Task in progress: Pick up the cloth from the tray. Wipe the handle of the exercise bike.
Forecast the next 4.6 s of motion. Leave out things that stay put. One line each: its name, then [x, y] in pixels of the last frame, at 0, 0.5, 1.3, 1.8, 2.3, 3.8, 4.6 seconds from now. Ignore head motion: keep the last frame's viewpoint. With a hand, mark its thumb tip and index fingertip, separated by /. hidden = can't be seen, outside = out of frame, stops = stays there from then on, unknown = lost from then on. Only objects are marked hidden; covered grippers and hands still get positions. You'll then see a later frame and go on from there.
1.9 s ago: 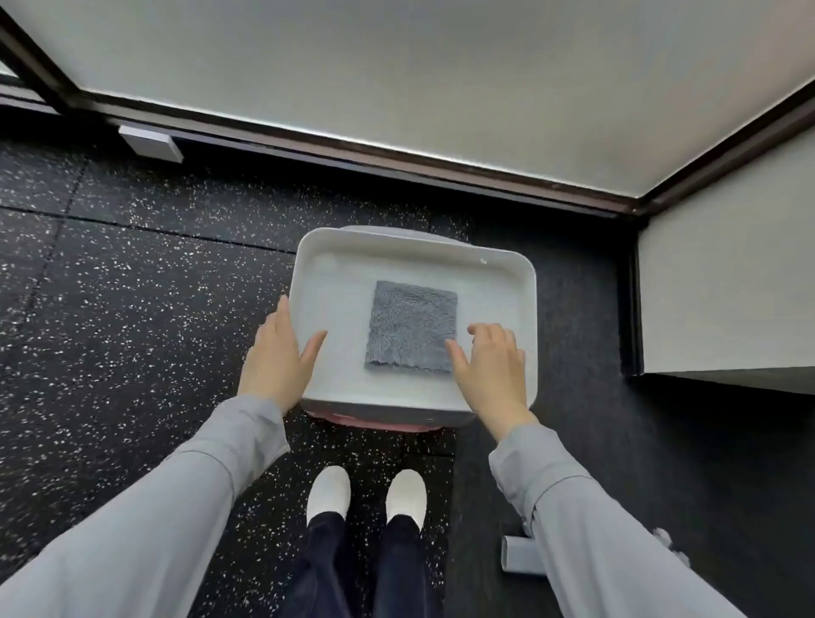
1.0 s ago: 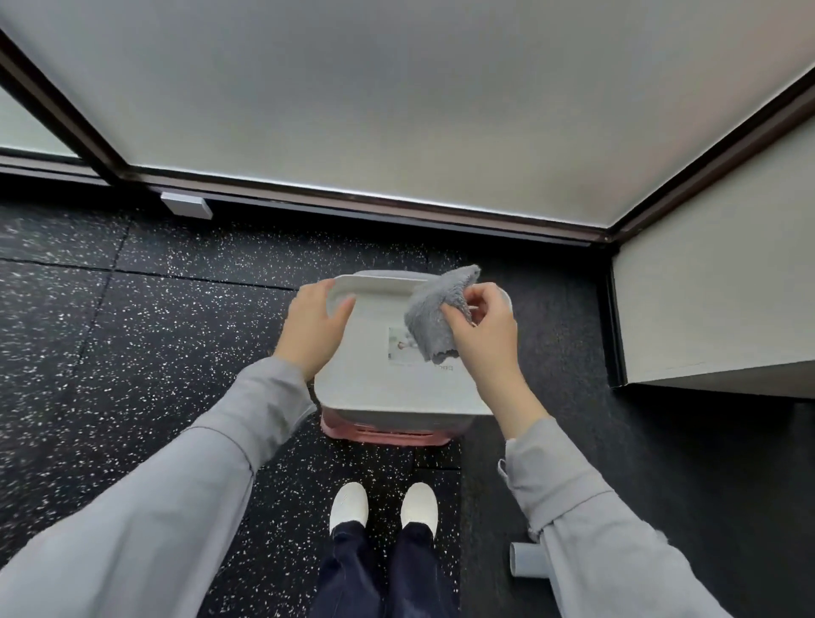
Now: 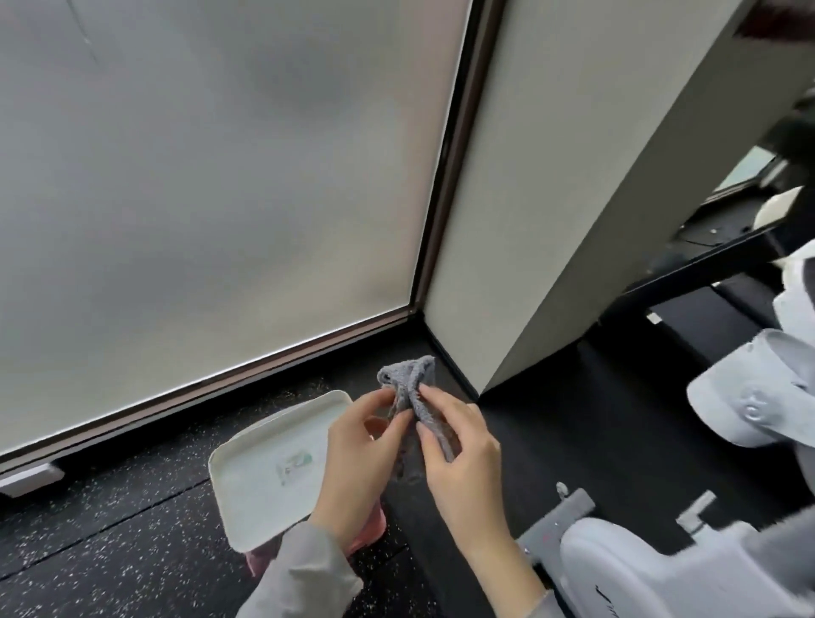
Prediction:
gray cloth: [411, 405] [667, 531] outside outside outside outside outside
left hand: [410, 410]/[417, 395] [571, 509]/[646, 497] outside outside outside outside/[813, 383] outside
right hand: [422, 424]/[419, 384] [608, 526]/[648, 468] outside outside outside outside outside

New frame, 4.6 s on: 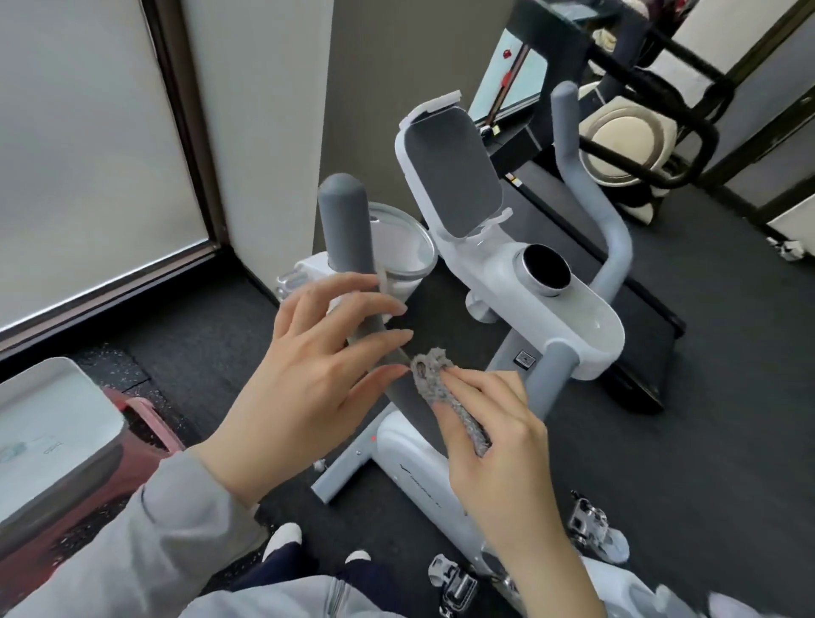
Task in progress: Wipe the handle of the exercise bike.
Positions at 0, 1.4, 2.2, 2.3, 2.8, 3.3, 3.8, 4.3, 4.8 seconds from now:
gray cloth: [443, 392] [484, 405] [411, 357] [416, 360] [588, 410] [553, 425] [475, 485] [363, 453] [350, 416]
left hand: [403, 360]/[404, 336] [445, 420]/[424, 364] [385, 386]/[394, 302] [383, 389]/[392, 307] [393, 389]/[387, 328] [390, 380]/[387, 319] [389, 383]/[388, 318] [377, 378]/[386, 322] [345, 334]/[378, 322]
right hand: [440, 403]/[433, 373] [477, 398]/[466, 395] [391, 314]/[370, 336] [398, 326]/[378, 348] [595, 412]/[611, 393] [528, 425]/[564, 401] [474, 484]/[514, 445] [364, 452]/[392, 399] [362, 415]/[354, 371]

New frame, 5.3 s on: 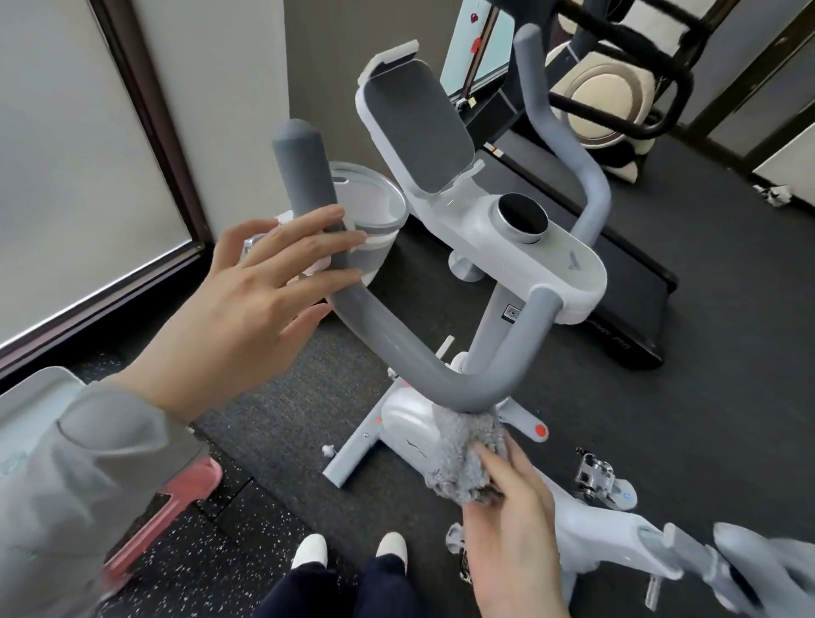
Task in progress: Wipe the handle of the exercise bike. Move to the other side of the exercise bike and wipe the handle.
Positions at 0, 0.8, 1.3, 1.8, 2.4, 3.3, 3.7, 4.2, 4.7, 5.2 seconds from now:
gray cloth: [466, 456] [703, 614] outside outside outside outside outside outside outside outside
left hand: [325, 301]/[353, 279] [533, 567]/[542, 516] outside outside outside outside outside outside outside/[790, 480] [759, 426]/[725, 428]
right hand: [470, 445]/[474, 406] outside/[720, 582] outside outside outside outside outside outside outside outside

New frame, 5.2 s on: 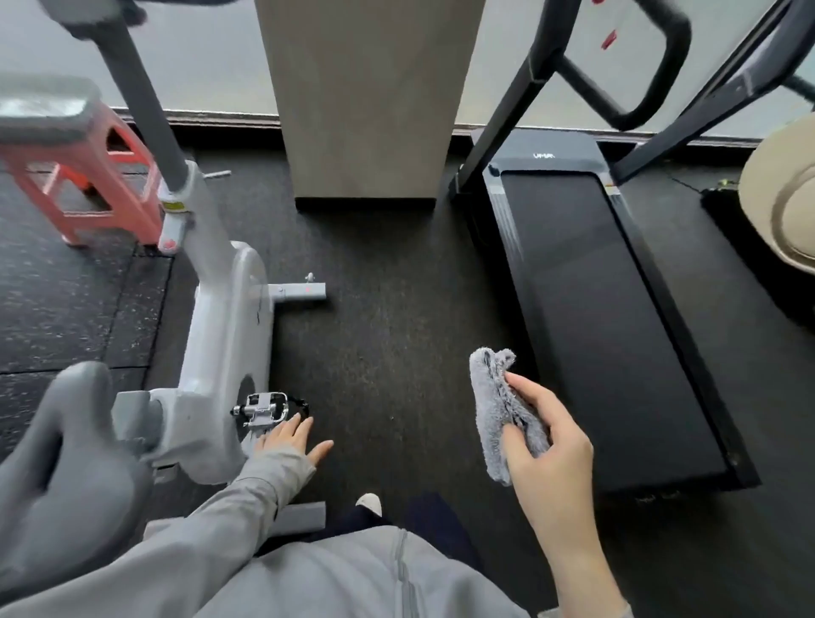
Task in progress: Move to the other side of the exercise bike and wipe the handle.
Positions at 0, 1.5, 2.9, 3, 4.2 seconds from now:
gray cloth: [503, 413] [250, 12] outside outside outside
left hand: [329, 438]/[309, 413] [168, 45]/[150, 79] outside outside outside
right hand: [507, 427]/[499, 376] [259, 29]/outside outside outside outside

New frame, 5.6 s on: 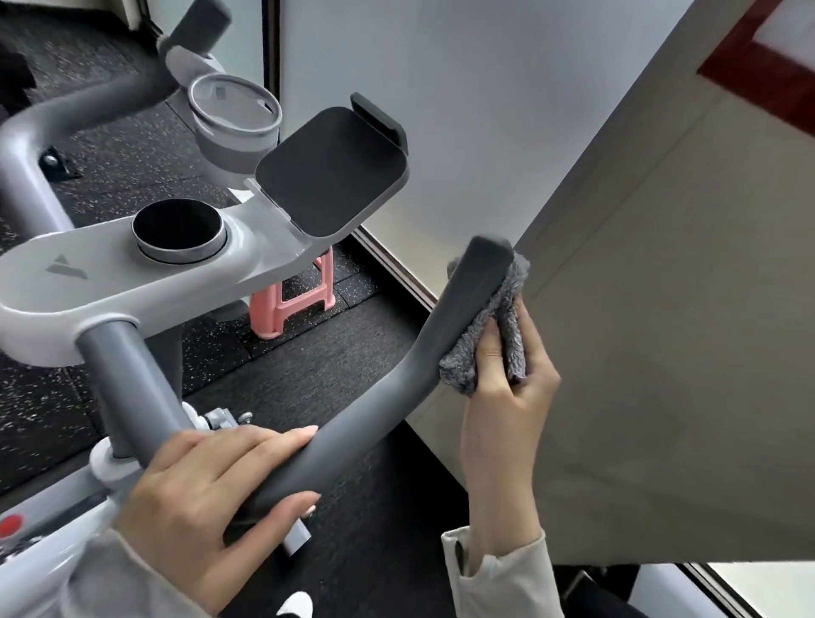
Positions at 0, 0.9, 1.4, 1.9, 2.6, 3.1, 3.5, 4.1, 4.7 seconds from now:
gray cloth: [490, 329] [306, 524] [188, 530] [106, 458] [48, 423] [167, 334] [154, 354] [241, 462] [358, 373]
left hand: [322, 478]/[315, 434] [129, 448]/[186, 405] [77, 375]/[146, 350] [90, 370]/[141, 342] [38, 341]/[111, 315] [84, 380]/[106, 324] [79, 388]/[104, 327] [106, 503]/[156, 430] [153, 465]/[225, 399]
right hand: [484, 323]/[497, 285] [301, 520]/[356, 477] [184, 515]/[255, 515] [121, 444]/[161, 431] [62, 399]/[77, 379] [147, 341]/[181, 294] [124, 335]/[156, 356] [236, 447]/[247, 455] [359, 378]/[363, 378]

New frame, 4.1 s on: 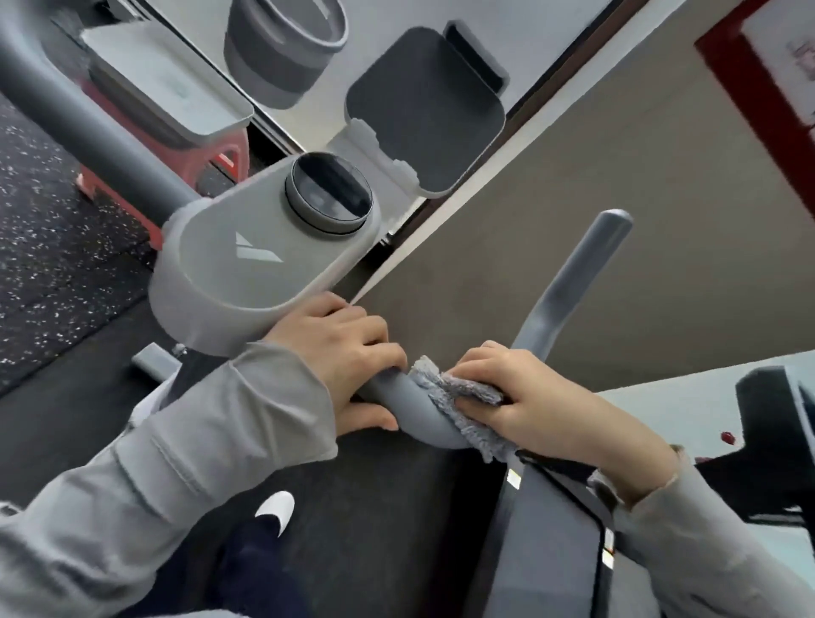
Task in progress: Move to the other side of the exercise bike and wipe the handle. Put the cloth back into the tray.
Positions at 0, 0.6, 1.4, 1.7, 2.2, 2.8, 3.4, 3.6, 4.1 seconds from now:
gray cloth: [460, 404] [512, 322] [592, 205] [587, 214] [584, 306] [529, 475] outside outside hidden
left hand: [382, 456]/[381, 393] [414, 421]/[415, 357] unknown
right hand: [459, 394]/[452, 397] [519, 327]/[516, 326] [618, 207]/[604, 205] [613, 224]/[596, 220] [589, 325]/[577, 287] [516, 485]/[519, 448] outside outside unknown

